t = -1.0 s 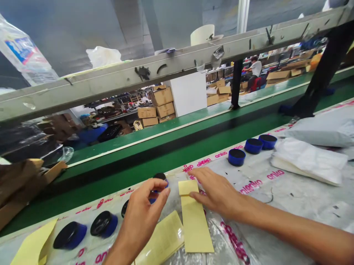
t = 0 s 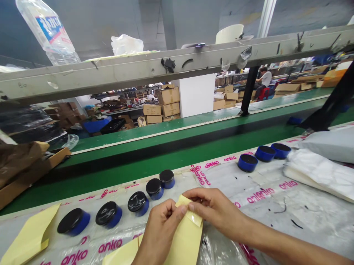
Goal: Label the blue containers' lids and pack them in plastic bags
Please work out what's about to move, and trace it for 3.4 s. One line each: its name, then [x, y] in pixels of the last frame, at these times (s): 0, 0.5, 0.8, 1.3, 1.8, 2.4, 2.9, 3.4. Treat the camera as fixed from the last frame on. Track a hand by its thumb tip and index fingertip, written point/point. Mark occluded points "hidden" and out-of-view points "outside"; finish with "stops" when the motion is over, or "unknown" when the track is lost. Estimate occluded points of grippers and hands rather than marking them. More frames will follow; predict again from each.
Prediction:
yellow label backing strip: [186, 233] [186, 235] [183, 236] [183, 235] [184, 235] [180, 233] [176, 224] [180, 213]
left hand: [188, 205]/[179, 222] [184, 205]/[177, 220] [183, 206]/[178, 220] [185, 207]/[178, 221] [185, 207]/[178, 223] [180, 208]/[174, 225] [176, 208]/[171, 225] [171, 212]/[174, 194]
right hand: [187, 203]/[180, 203] [184, 204]/[181, 206] [185, 207]/[180, 207] [185, 207]/[181, 204] [191, 209]/[186, 209] [188, 210]/[183, 211] [179, 183]/[179, 185] [170, 179]/[170, 182]

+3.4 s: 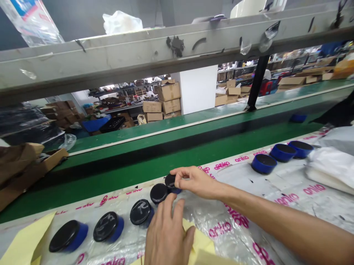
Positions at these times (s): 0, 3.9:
blue container with black lid: [172, 183] [190, 185]
left hand: [180, 224]/[183, 203] [211, 237]/[200, 228]
right hand: [178, 186]/[179, 189] [197, 197]/[183, 176]

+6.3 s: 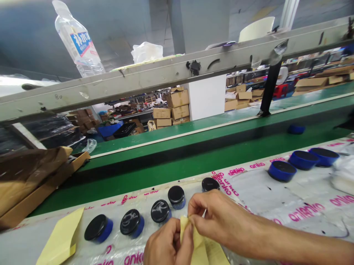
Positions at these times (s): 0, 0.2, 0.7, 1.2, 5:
yellow label backing strip: [198, 246] [193, 243] [184, 238] [184, 238] outside
right hand: [197, 224]/[195, 229] [198, 222]/[195, 228] [188, 190]/[188, 195] [184, 190]/[184, 193] [160, 254]/[154, 257]

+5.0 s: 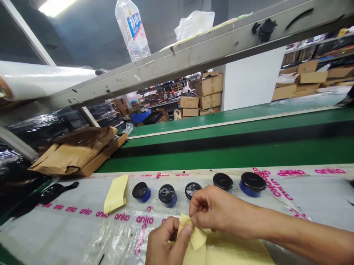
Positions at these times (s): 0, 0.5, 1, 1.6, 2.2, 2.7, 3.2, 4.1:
yellow label backing strip: [194, 241] [194, 242] [191, 241] [191, 240] [192, 245] [193, 247] [194, 250] [157, 235]
left hand: [190, 223]/[182, 244] [192, 223]/[182, 245] [189, 219]/[185, 233] [188, 223]/[186, 220] [190, 223]/[188, 234] [189, 224]/[188, 237] [184, 230]/[187, 239] [143, 202]/[134, 190]
right hand: [200, 222]/[193, 222] [201, 222]/[193, 225] [195, 226]/[190, 217] [188, 226]/[198, 241] [200, 225]/[190, 227] [202, 226]/[194, 228] [200, 228]/[193, 231] [185, 212]/[185, 213]

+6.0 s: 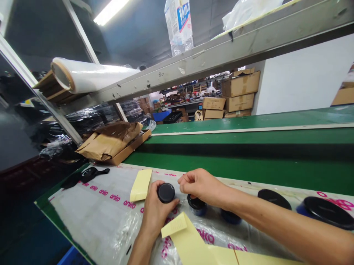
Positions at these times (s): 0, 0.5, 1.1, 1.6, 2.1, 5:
blue container with black lid: [166, 193] [163, 193] [166, 194] [166, 195] [166, 194] [314, 207]
right hand: [184, 191]/[187, 192] [172, 196]/[174, 197] [174, 196]/[174, 198] stops

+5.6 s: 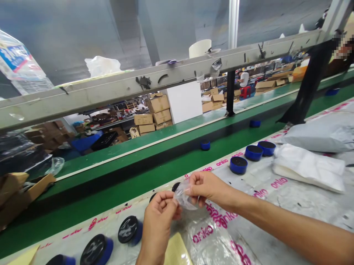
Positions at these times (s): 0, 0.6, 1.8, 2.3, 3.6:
blue container with black lid: [176, 188] [176, 188] [180, 192] [178, 192] [189, 186]
small clear plastic bag: [186, 196] [173, 176] [180, 189] [178, 188] [187, 190]
left hand: [179, 197]/[175, 197] [161, 184]/[165, 185] [170, 201]/[176, 204] [177, 200]/[176, 192] [180, 178]/[180, 178]
right hand: [184, 190]/[192, 189] [181, 173]/[180, 173] [194, 196]/[194, 198] [192, 199]/[182, 189] [199, 196]/[192, 188]

